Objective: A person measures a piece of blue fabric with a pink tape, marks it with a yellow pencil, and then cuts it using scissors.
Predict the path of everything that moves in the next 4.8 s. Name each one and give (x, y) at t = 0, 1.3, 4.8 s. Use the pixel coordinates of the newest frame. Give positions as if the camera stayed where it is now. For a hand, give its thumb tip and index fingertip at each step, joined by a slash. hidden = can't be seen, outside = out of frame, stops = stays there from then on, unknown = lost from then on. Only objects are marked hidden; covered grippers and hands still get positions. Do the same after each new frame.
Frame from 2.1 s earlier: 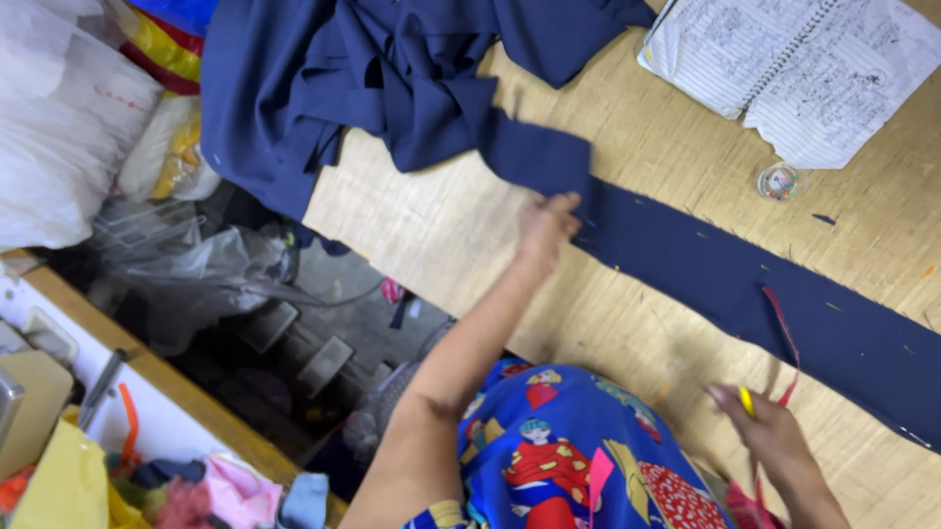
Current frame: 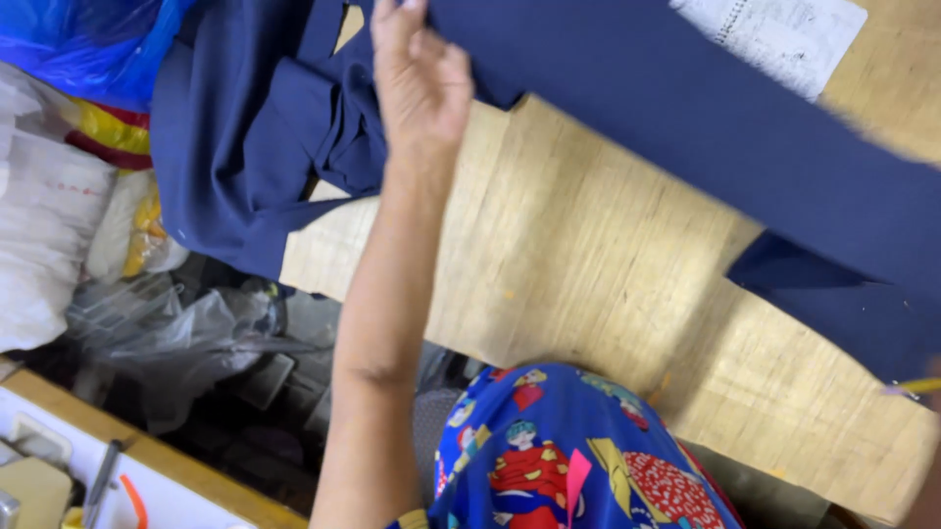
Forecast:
navy blue fabric: (573, 73) (456, 222) (498, 156)
yellow pencil: hidden (714, 355) (905, 452)
left hand: (425, 2)/(394, 4) (286, 167)/(276, 166) (320, 109)/(325, 102)

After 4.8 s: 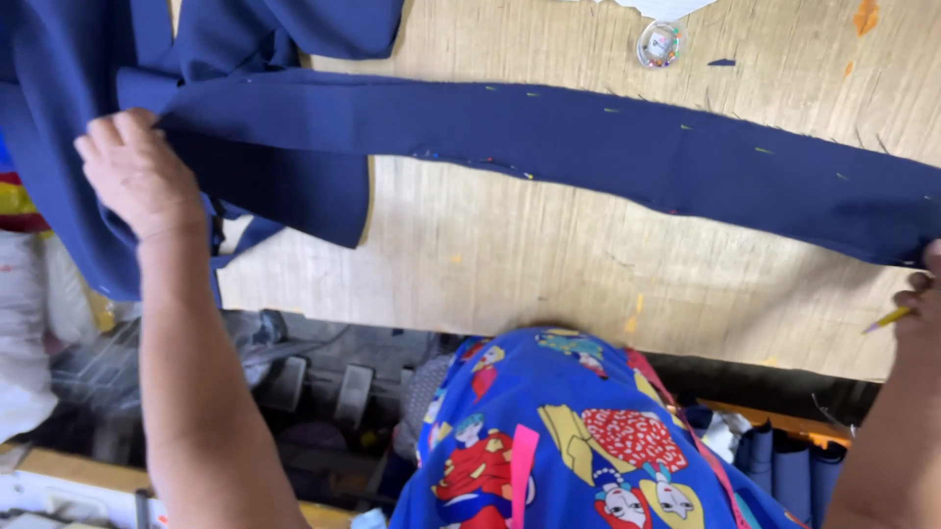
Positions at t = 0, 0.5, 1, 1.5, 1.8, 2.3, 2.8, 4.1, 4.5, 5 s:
navy blue fabric: (397, 118) (414, 127) (413, 158) stops
pink measuring tape: (669, 404) (669, 404) (669, 404) (686, 415) (726, 303) (683, 372) (749, 263) (801, 252) (792, 252) (792, 254)
yellow pencil: (892, 316) (901, 293) (921, 278) (662, 352) (836, 320) (705, 328) (906, 282) outside outside outside
left hand: (153, 133)/(151, 124) (536, 184)/(515, 137) (521, 220)/(495, 170) (588, 263)/(576, 199) (636, 327)/(643, 324) (660, 317)/(663, 310) (612, 236)/(618, 232) (619, 214)/(619, 209) (623, 217)/(614, 215) (619, 226)/(622, 213)
right hand: outside (913, 242)/(930, 257) (885, 246)/(898, 261) (640, 361)/(634, 356) (787, 312)/(785, 309) (666, 332)/(670, 292) (856, 277)/(857, 282) outside outside outside

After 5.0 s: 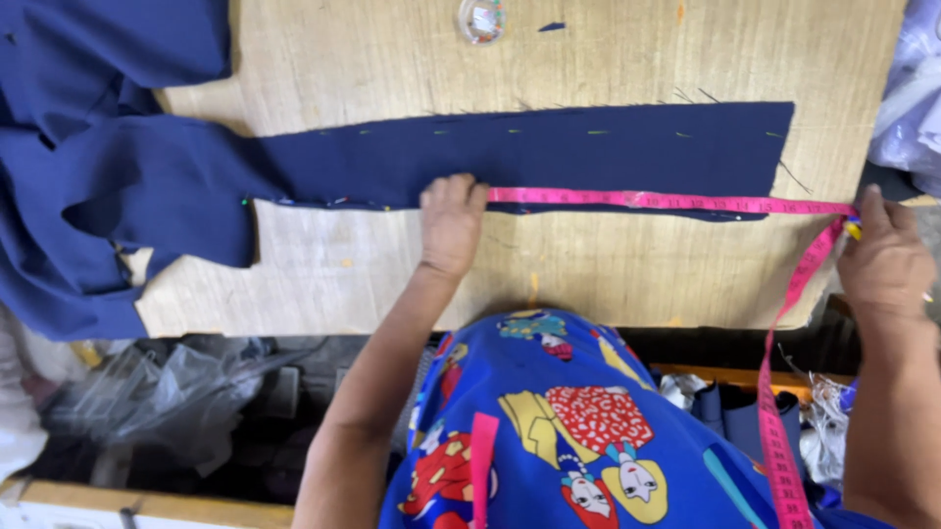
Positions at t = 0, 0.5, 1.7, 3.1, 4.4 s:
pink measuring tape: (691, 203) (669, 200) (689, 202) (664, 197) (651, 200)
yellow pencil: (856, 231) (872, 186) (797, 232) (707, 255) hidden
left hand: (481, 202)/(483, 188) (526, 239)/(491, 197) (529, 241)/(516, 198) (639, 218)/(645, 205) (536, 256)/(544, 259)
right hand: (842, 232)/(872, 186) (860, 165)/(846, 146) (766, 196)/(771, 207) (663, 213)/(683, 210) unknown

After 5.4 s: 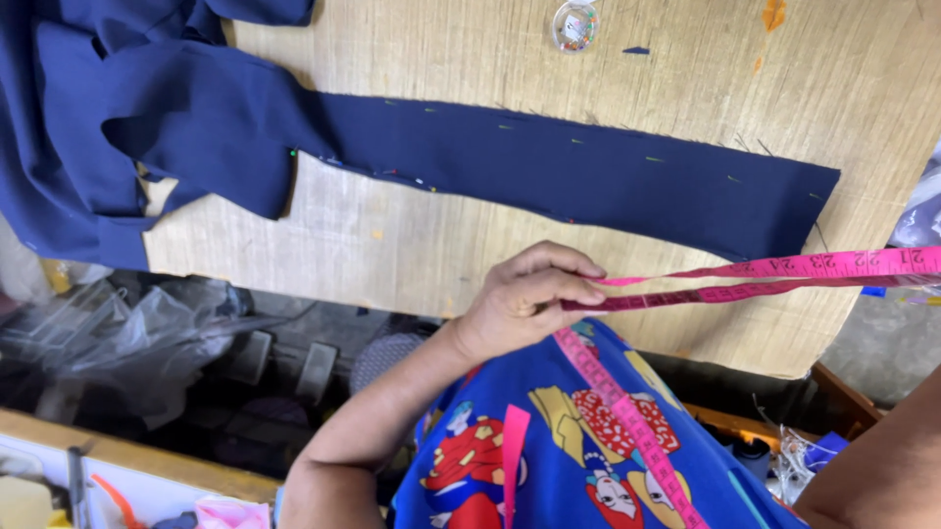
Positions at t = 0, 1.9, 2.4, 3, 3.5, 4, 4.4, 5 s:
pink measuring tape: (706, 287) (661, 272) (678, 294) (655, 314) (606, 338) (556, 264) (527, 269) (526, 197)
yellow pencil: hidden hidden hidden (815, 308) (656, 291) (756, 325) (817, 318) (825, 286)
left hand: (598, 311)/(602, 296) (560, 289)/(557, 280) (558, 292)/(574, 297) (580, 344)/(594, 274) (636, 262)/(617, 262) (505, 261)/(471, 240) (461, 260)/(471, 250) (437, 179)/(427, 175)

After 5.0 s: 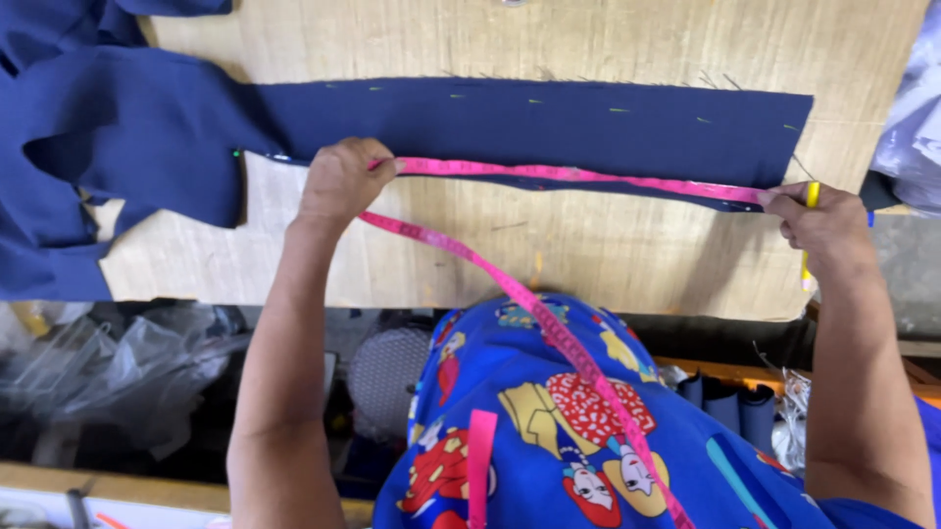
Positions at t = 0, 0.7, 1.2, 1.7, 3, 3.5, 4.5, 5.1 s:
pink measuring tape: (493, 170) (474, 169) (473, 168) (460, 165) (436, 160) (403, 157) (380, 158) (381, 159)
yellow pencil: (810, 220) (803, 210) (806, 205) (566, 205) (400, 193) (419, 177) stops
left hand: (398, 165)/(387, 161) (402, 160)/(401, 161) (401, 160)/(390, 157) (404, 158)/(395, 157) (389, 169)/(392, 162) (386, 166)/(383, 157) (333, 154)/(324, 151) (335, 164)/(332, 155)
right hand: (760, 196)/(771, 198) (748, 193)/(764, 202) (753, 192)/(766, 206) (600, 188)/(575, 200) (396, 188)/(384, 183) (417, 172)/(396, 159) (416, 181)/(400, 164) (417, 180)/(399, 164)

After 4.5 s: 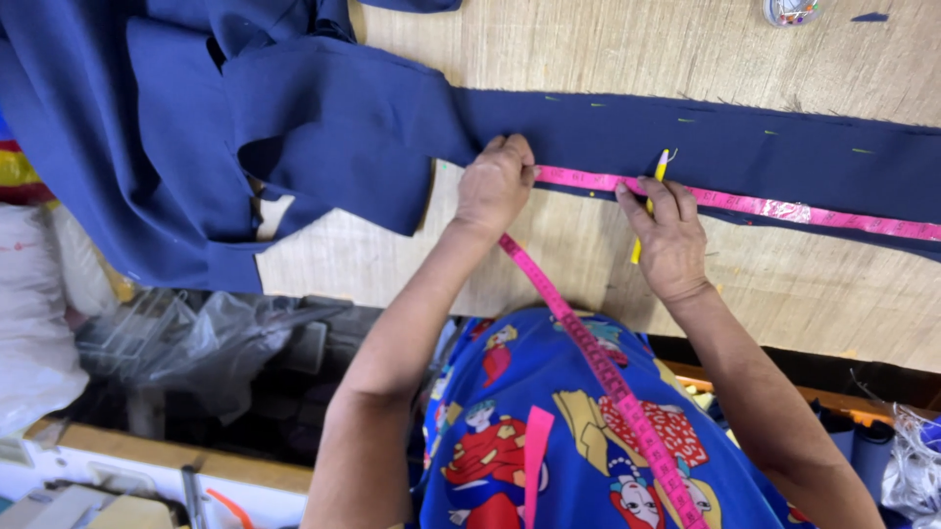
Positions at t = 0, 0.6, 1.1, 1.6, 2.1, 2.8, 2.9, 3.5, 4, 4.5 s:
yellow pencil: (650, 206) (650, 206) (651, 209) (616, 242) (604, 237) (603, 230) (605, 229) (626, 194) (624, 192) (655, 110)
left hand: (534, 170)/(525, 165) (537, 181)/(539, 172) (556, 196)/(568, 192) stops
right hand: (638, 210)/(622, 191) (641, 210)/(622, 190) (641, 213)/(623, 194) (601, 238)/(589, 223) (591, 232)/(578, 218) (591, 224)/(581, 209) (594, 222)/(583, 208) (609, 186)/(600, 172) (605, 186)/(593, 172) (635, 96)/(627, 81)

